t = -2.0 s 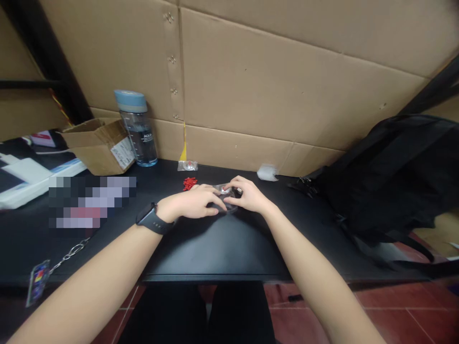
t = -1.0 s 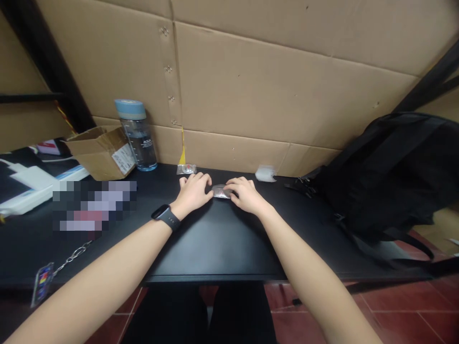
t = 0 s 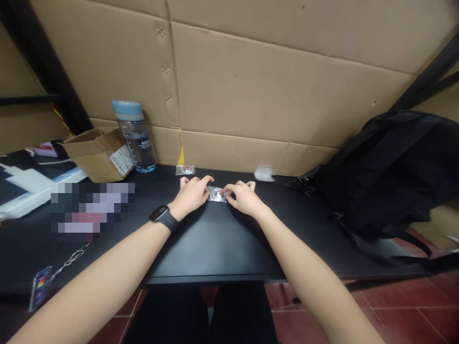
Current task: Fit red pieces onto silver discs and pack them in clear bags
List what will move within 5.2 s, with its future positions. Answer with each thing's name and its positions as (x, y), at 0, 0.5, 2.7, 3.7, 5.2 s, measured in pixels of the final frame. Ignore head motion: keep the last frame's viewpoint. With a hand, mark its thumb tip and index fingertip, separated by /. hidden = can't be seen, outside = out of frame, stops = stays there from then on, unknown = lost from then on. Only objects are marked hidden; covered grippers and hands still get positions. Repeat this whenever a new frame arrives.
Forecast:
clear bag with silver discs: (217, 194) (214, 194) (202, 168) stops
small clear bag: hidden hidden hidden (263, 172) (221, 179)
left hand: (208, 191)/(214, 183) (204, 186)/(207, 182) (183, 174)/(187, 169) (191, 173)/(193, 174) (188, 195)/(191, 193)
right hand: (229, 196)/(223, 194) (222, 200)/(218, 197) (266, 292)/(212, 269) (269, 179)/(266, 179) (240, 193)/(239, 187)

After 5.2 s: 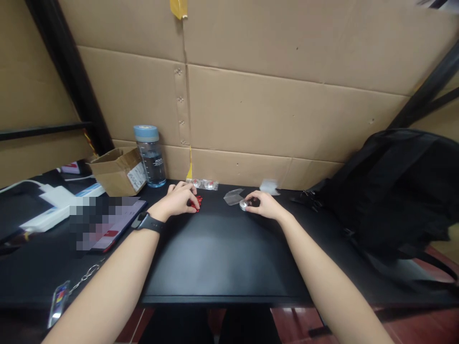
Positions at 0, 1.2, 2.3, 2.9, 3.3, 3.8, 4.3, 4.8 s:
silver disc: (244, 204) (244, 203) (226, 197) (228, 198) (227, 207) (231, 220) stops
small red piece: hidden (212, 198) (222, 197) (226, 207) (228, 212) (232, 219) stops
left hand: (195, 210)/(198, 208) (212, 199)/(212, 198) (228, 198)/(230, 199) (226, 198)/(227, 200) (228, 202)/(230, 198) (196, 199)/(197, 200) (191, 208)/(191, 209) (206, 211)/(206, 213)
right hand: (246, 208)/(245, 201) (244, 208)/(241, 201) (227, 206)/(228, 191) (232, 198)/(228, 202) (231, 202)/(231, 207) (238, 205)/(240, 208) (244, 207)/(245, 204) (247, 205)/(248, 202)

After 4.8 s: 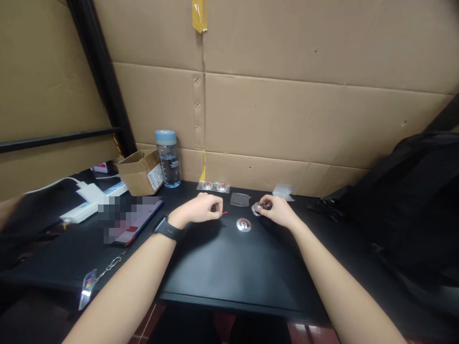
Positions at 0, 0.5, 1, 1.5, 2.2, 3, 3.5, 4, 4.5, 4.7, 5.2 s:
small clear bag: (240, 200) (240, 200) (240, 200) (240, 200) (240, 200) (240, 200) (240, 200) (240, 199) (241, 211) stops
silver disc: (244, 225) (244, 225) (244, 225) (244, 225) (244, 225) (243, 219) (242, 209) (249, 207) (251, 210) (257, 210) (257, 218)
silver disc: (257, 208) (244, 205) (241, 203) (241, 203) (243, 210) (234, 210) (239, 208) (247, 205) (249, 210) (254, 210) (255, 218)
small red piece: (245, 224) (245, 224) (245, 224) (245, 224) (245, 219) (245, 215) (249, 211) (252, 207) (255, 209) (257, 208) (254, 216)
small red piece: (224, 212) (238, 210) hidden hidden (242, 209) (231, 205) (235, 204) hidden hidden hidden hidden
left hand: (219, 214)/(219, 216) (240, 210)/(241, 212) (241, 204)/(243, 208) (239, 204)/(239, 206) (242, 211)/(243, 209) (233, 208)/(232, 210) (239, 207)/(238, 207) (238, 217)/(238, 206) (237, 224)/(237, 226) (237, 230)/(246, 229) (237, 234)/(247, 231)
right hand: (260, 210)/(261, 207) (247, 214)/(244, 204) (243, 212)/(243, 201) (242, 205)/(241, 206) (244, 205)/(243, 210) (243, 217)/(244, 219) (243, 205)/(245, 204) (244, 213)/(244, 200) (248, 219)/(247, 204) (251, 218)/(250, 209) (250, 231)/(254, 223)

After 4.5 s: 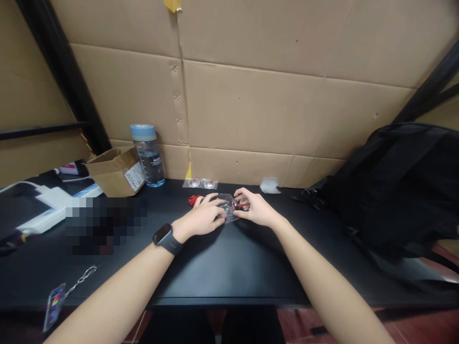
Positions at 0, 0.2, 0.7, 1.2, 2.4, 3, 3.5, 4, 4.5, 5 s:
small clear bag: (227, 206) (228, 208) (228, 209) (226, 208) (224, 222) (222, 213) (226, 202) (227, 207) (225, 211) (225, 205)
silver disc: (237, 204) (243, 204) (244, 212) (235, 210) (226, 210) (224, 212) (227, 210) (228, 211) (225, 211) (225, 207)
silver disc: (235, 204) (241, 204) (242, 212) (233, 210) (225, 210) (225, 210) (225, 209) hidden hidden hidden
small red piece: (242, 204) (244, 202) (241, 210) (234, 210) hidden hidden hidden hidden hidden hidden
left hand: (224, 220)/(225, 221) (224, 226)/(233, 223) (225, 229)/(235, 225) (223, 230)/(233, 227) (215, 218)/(220, 212) (217, 218)/(217, 217) (221, 197)/(220, 200) (218, 209)/(216, 210) (218, 210)/(219, 210) (218, 208)/(223, 199)
right hand: (235, 214)/(234, 198) (238, 213)/(237, 204) (238, 225)/(241, 217) (235, 219)/(229, 212) (237, 221)/(232, 213) (232, 219)/(230, 219) (238, 201)/(236, 203) (236, 209)/(237, 212) (229, 215)/(230, 212) (232, 208)/(231, 211)

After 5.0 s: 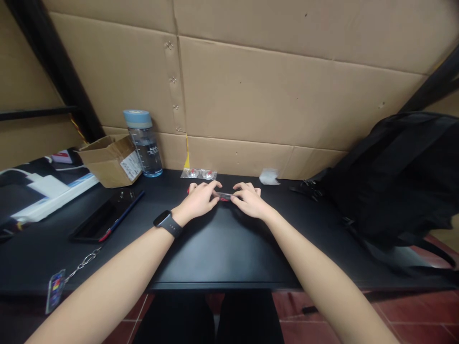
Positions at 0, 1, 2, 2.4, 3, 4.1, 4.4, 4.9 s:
small clear bag: (224, 196) (218, 177) (224, 176) stops
silver disc: (224, 198) (218, 177) (224, 176) stops
small clear bag: hidden hidden (268, 178) (266, 178) (243, 177) (226, 185) (226, 185) hidden
silver disc: hidden hidden (245, 194) (245, 194) (245, 194) (244, 193) (238, 186) (223, 187)
left hand: (217, 198)/(222, 190) (188, 181)/(191, 179) (194, 185)/(195, 184) (191, 187)/(193, 187) (194, 193)/(195, 191) (211, 186)/(207, 189) (214, 188)/(213, 187) (223, 188)/(223, 188)
right hand: (231, 198)/(230, 202) (224, 184)/(221, 183) (271, 187)/(265, 182) (269, 187)/(264, 183) (243, 193)/(238, 179) (244, 200)/(241, 189) (237, 194)/(237, 182) (220, 196)/(225, 185)

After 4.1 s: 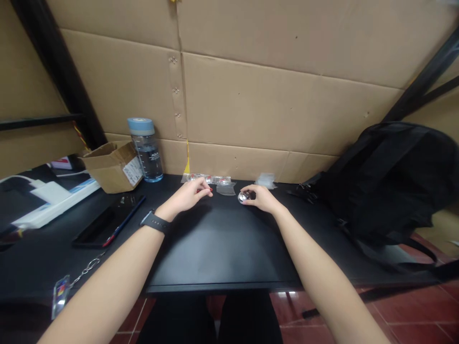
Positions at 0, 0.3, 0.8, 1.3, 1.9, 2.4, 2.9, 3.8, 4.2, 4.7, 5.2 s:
silver disc: (243, 197) (237, 190) (223, 191) (226, 192) (226, 196) (227, 197) (228, 197) (223, 192) (224, 193) (227, 193) (227, 196)
small red piece: (211, 190) (214, 190) (219, 192) hidden hidden hidden hidden hidden hidden hidden (221, 199)
left hand: (212, 191)/(208, 193) (215, 192)/(214, 191) (224, 192)/(224, 192) (224, 192)/(223, 194) (225, 197)/(224, 199) (226, 198)/(225, 199) (227, 197)/(226, 199) (222, 191)/(223, 193) (222, 192)/(223, 194) (225, 194)/(225, 195) (227, 202)/(227, 196)
right hand: (243, 203)/(240, 193) (237, 198)/(236, 186) (222, 200)/(226, 189) (227, 192)/(226, 194) (228, 196)/(225, 197) (229, 198)/(227, 200) (229, 199)/(229, 201) (225, 198)/(224, 190) (226, 194)/(225, 193) (227, 194)/(226, 199) (228, 199)/(228, 199)

